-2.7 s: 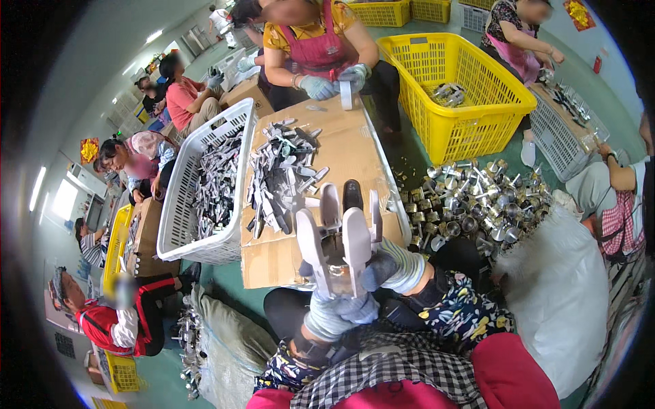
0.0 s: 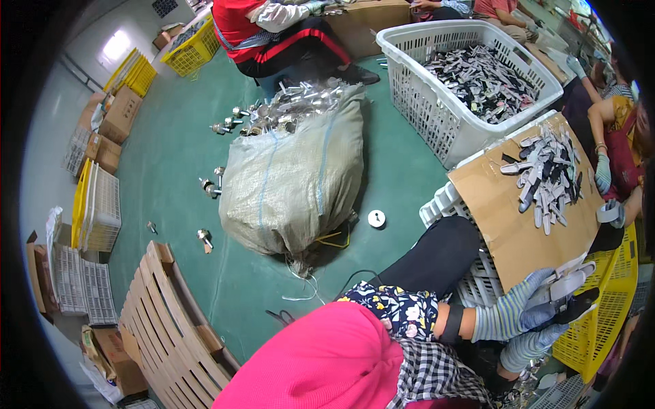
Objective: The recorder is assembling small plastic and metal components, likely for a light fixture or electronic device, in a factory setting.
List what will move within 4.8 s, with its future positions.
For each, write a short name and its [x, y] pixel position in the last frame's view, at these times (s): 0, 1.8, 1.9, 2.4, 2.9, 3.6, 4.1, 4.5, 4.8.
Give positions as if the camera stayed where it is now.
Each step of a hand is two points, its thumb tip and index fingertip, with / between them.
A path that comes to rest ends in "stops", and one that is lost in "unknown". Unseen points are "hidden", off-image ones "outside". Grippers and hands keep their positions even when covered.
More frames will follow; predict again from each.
metal cup with white and black plastic blades: [561, 297] [569, 304] [567, 305] [560, 296] [540, 296] [551, 277] [548, 281] [552, 271] [551, 288]
left hand: [548, 315]/[554, 274] [551, 321]/[553, 327] [551, 318]/[556, 310] [554, 290]/[563, 275] [514, 292]/[537, 253] [523, 263]/[535, 250] [526, 271]/[535, 254] [534, 266]/[540, 260] [539, 281]/[543, 271]
right hand: [565, 315]/[582, 284] [560, 301]/[583, 300] [556, 319]/[583, 318] [542, 309]/[559, 281] [544, 304]/[554, 273] [553, 309]/[571, 285] [554, 315]/[563, 287] [537, 296]/[565, 280] [531, 322]/[546, 279]

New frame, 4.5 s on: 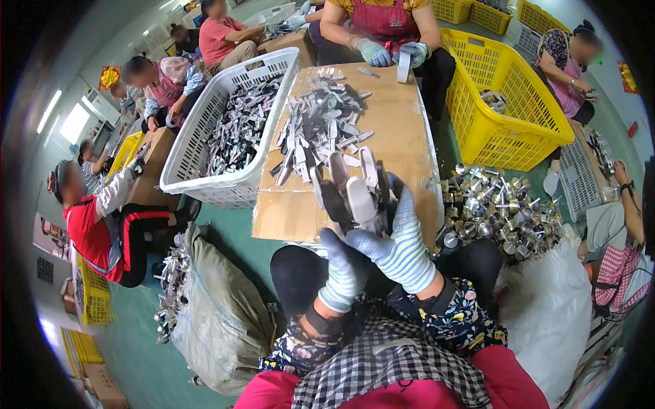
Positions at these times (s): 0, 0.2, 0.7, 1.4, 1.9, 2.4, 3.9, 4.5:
metal cup with white and black plastic blades: [355, 199] [369, 209] [373, 202] [525, 107] hidden hidden hidden hidden
strip of adhesive tape: hidden hidden hidden hidden hidden hidden [418, 88] [418, 102]
left hand: [326, 226]/[353, 198] [332, 233]/[366, 200] [340, 223]/[365, 208] [354, 219]/[366, 236] [357, 192]/[363, 194] [404, 251]/[417, 217] [404, 79]/[427, 106] [429, 109]/[434, 118]
right hand: [350, 240]/[383, 181] [367, 262]/[357, 211] [366, 242]/[375, 192] [522, 99]/[520, 100] [503, 154]/[494, 151] [426, 209]/[462, 186] [471, 118]/[467, 128] [529, 195]/[526, 190]

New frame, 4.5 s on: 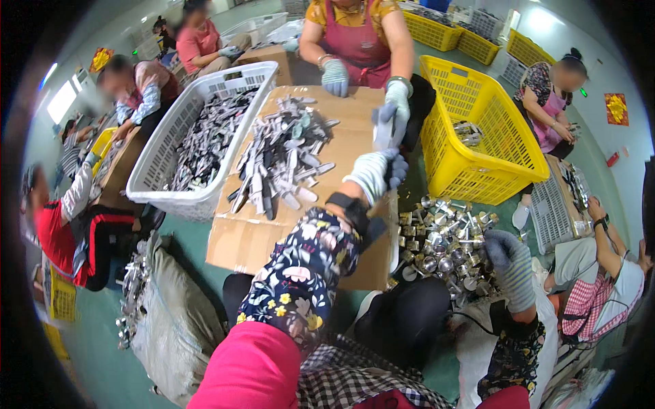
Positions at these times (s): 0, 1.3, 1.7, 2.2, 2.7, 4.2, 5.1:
white plastic blade: hidden [460, 244] [405, 246] [395, 255] [390, 258] [387, 255] [385, 255]
strip of adhesive tape: [384, 138] [398, 229] [396, 228] [396, 230] [397, 231] [398, 221] [399, 222]
left hand: [395, 147]/[399, 156] [385, 286]/[388, 292] [383, 286]/[385, 291] [384, 286]/[385, 293] [384, 286]/[386, 295] [387, 294]/[385, 292] [381, 286]/[384, 293]
right hand: [490, 244]/[488, 238] [475, 254]/[477, 248] [422, 252]/[419, 250] [412, 254]/[409, 254] [404, 260]/[404, 259] stops

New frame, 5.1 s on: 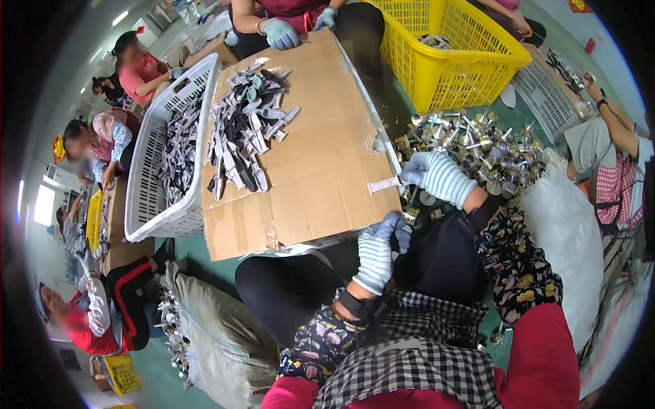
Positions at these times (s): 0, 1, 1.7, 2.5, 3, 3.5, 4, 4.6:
white plastic blade: hidden hidden hidden hidden [331, 158] [376, 105] [386, 165] [385, 166]
strip of adhesive tape: [385, 141] [383, 141] [366, 117] [401, 148] [388, 102] [384, 141] stops
left hand: [394, 217]/[400, 224] [395, 215]/[402, 224] [403, 217]/[412, 225] [409, 218]/[415, 218] [408, 225]/[417, 211] [400, 213]/[408, 224] [394, 218]/[402, 226] [394, 218]/[402, 224]
right hand: [405, 179]/[408, 175] [405, 177]/[409, 176] [331, 159]/[299, 142] [300, 165]/[273, 177] [334, 156]/[348, 145] [402, 102]/[401, 92] [407, 156]/[406, 155] [404, 158]/[403, 155]

